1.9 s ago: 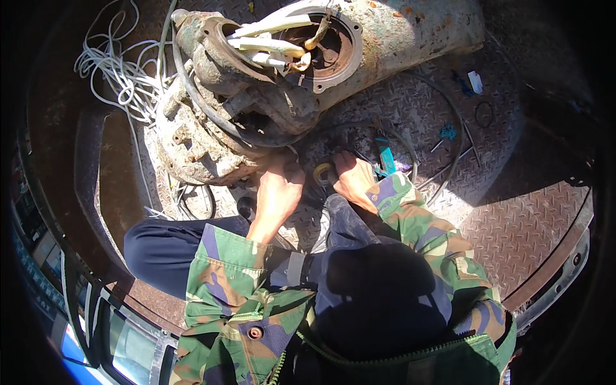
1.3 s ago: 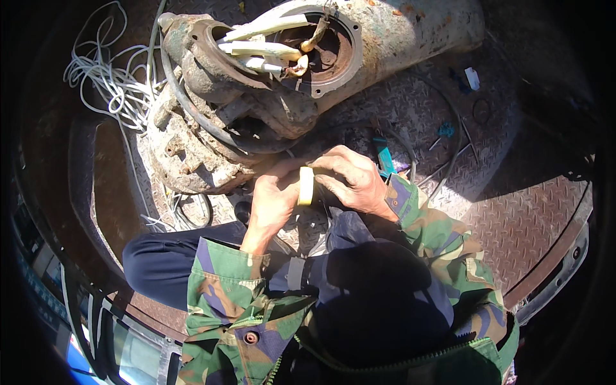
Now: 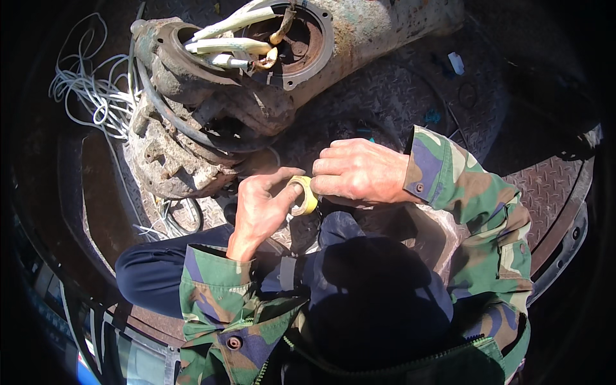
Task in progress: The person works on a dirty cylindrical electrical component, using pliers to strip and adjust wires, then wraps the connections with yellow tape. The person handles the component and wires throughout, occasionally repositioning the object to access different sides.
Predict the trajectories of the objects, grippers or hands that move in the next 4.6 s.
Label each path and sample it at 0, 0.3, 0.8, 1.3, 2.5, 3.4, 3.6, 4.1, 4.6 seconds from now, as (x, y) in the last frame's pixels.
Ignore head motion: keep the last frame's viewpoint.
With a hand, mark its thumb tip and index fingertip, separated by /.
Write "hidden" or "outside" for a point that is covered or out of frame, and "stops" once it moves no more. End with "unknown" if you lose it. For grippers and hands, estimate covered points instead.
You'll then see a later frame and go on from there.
yellow tape roll: (302, 195) (307, 202) (312, 211) (313, 184) (336, 23) (289, 9) (294, 13) (289, 21) (282, 24)
left hand: (298, 188)/(300, 175) (308, 194)/(310, 182) (315, 201)/(316, 191) (315, 180)/(311, 166) (285, 123)/(266, 91) (293, 112)/(269, 81) (294, 111)/(269, 79) (292, 111)/(267, 79) (284, 105)/(267, 82)
right hand: (335, 195)/(320, 187) (331, 200)/(323, 195) (332, 179)/(330, 181) (338, 160)/(325, 154) (372, 53)/(273, 3) (323, 31)/outside (322, 36)/outside (321, 45)/(242, 0) (313, 45)/(239, 3)

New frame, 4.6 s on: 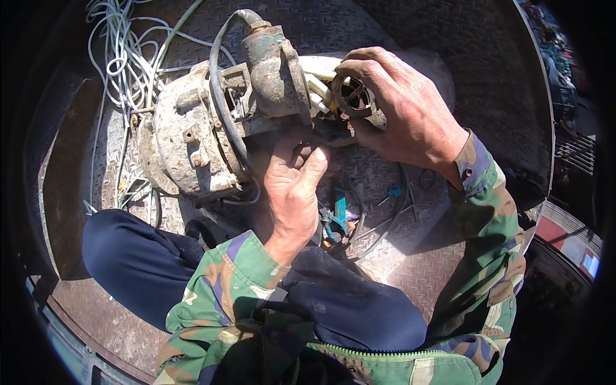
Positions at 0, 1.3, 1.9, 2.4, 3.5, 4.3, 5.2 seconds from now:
yellow tape roll: (354, 94) (357, 96) (353, 95) (355, 95) (365, 123) (367, 149) (362, 156)
left hand: (319, 149)/(309, 126) (313, 125)/(316, 118) (318, 121)/(317, 112) (315, 124)/(321, 120) (324, 123)/(329, 109) (326, 145)/(326, 119) (319, 125)/(314, 114)
right hand: (359, 116)/(343, 66) (360, 112)/(348, 70) (358, 111)/(345, 68) (359, 111)/(347, 67) (363, 139)/(351, 90) (362, 165)/(359, 118) (351, 172)/(349, 128)

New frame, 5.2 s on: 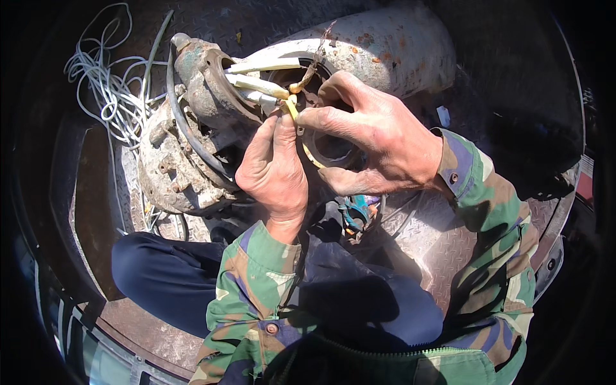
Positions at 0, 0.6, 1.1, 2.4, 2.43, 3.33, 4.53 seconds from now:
yellow tape roll: (330, 145) (310, 158) (288, 158) (278, 179) (278, 179) (249, 186) (268, 190)
left hand: (283, 121)/(278, 110) (282, 154)/(272, 118) (274, 149)/(274, 139) (256, 175)/(264, 170) (257, 175)/(264, 170) (235, 185)/(236, 173) (246, 185)/(247, 176)
right hand: (326, 165)/(302, 120) (305, 174)/(288, 121) (302, 179)/(289, 116) (353, 229)/(353, 206) (354, 229)/(353, 205) (366, 232)/(368, 228) (387, 179)/(387, 181)

